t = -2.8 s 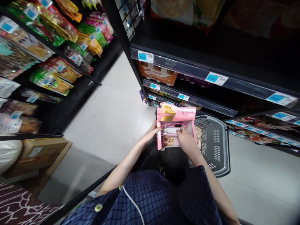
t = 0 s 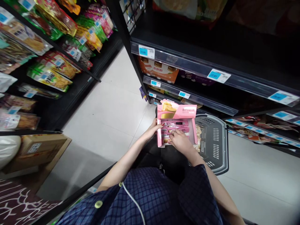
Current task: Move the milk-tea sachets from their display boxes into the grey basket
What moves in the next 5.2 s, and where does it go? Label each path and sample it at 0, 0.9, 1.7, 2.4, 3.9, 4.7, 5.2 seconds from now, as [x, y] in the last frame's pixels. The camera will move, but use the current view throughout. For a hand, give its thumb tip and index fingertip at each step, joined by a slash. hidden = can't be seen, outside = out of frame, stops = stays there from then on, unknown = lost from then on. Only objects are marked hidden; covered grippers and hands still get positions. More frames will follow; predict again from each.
pink milk-tea sachet: hidden hidden [173, 134] [190, 137] [171, 129] hidden hidden
right hand: [170, 139]/[170, 137] [170, 140]/[168, 139] [182, 133]/[180, 133] [215, 143]/[206, 135] [175, 128]/[174, 126] [177, 130]/[174, 126] [181, 134]/[180, 133]

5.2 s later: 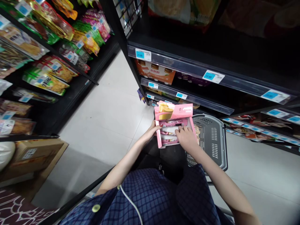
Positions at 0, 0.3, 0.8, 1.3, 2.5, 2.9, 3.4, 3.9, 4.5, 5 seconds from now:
pink milk-tea sachet: [172, 133] [184, 138] [189, 135] [172, 126] hidden hidden hidden hidden hidden hidden
right hand: [180, 134]/[178, 133] [195, 142]/[190, 142] [209, 137]/[198, 134] [181, 123]/[178, 121] [178, 136]/[176, 137] [175, 138]/[172, 136] [172, 124]/[169, 123] [184, 137]/[182, 135] [190, 138]/[191, 130] [189, 138]/[191, 130]

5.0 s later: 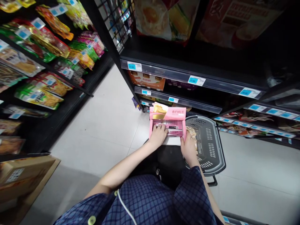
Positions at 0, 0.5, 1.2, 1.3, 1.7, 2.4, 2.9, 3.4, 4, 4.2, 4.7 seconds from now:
pink milk-tea display box: [168, 124] [169, 124] [166, 137] [165, 141] [165, 145] [167, 146] [161, 152] [162, 149] [168, 142] stops
pink milk-tea sachet: [171, 132] [169, 127] [174, 114] [174, 116] [170, 134] [167, 146] [174, 155] [177, 149] [170, 164] [165, 156] [166, 152]
left hand: [164, 133]/[167, 133] [163, 133]/[167, 132] [165, 130]/[164, 127] [166, 129]/[167, 125] [160, 140]/[158, 133] [157, 144]/[153, 139] [156, 153]/[154, 150] [146, 142]/[144, 133] [151, 143]/[152, 134] stops
right hand: [182, 137]/[184, 130] [183, 137]/[186, 131] [184, 148]/[185, 141] [184, 151]/[185, 142] [181, 155]/[184, 146] [182, 160]/[188, 146] [190, 159]/[188, 160] [191, 154]/[192, 157] [183, 168]/[179, 170] [178, 160]/[171, 156] [171, 156]/[169, 156]

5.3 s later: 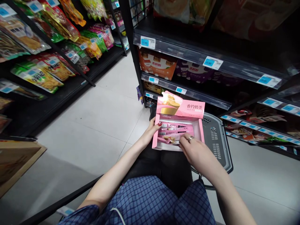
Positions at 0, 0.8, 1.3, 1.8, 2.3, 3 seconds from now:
pink milk-tea sachet: [173, 141] [174, 145] stops
right hand: [183, 144]/[178, 142] [174, 144]/[171, 143] [176, 131]/[175, 133] [178, 131]/[175, 131] [177, 128]/[175, 128] [176, 126]/[174, 125]

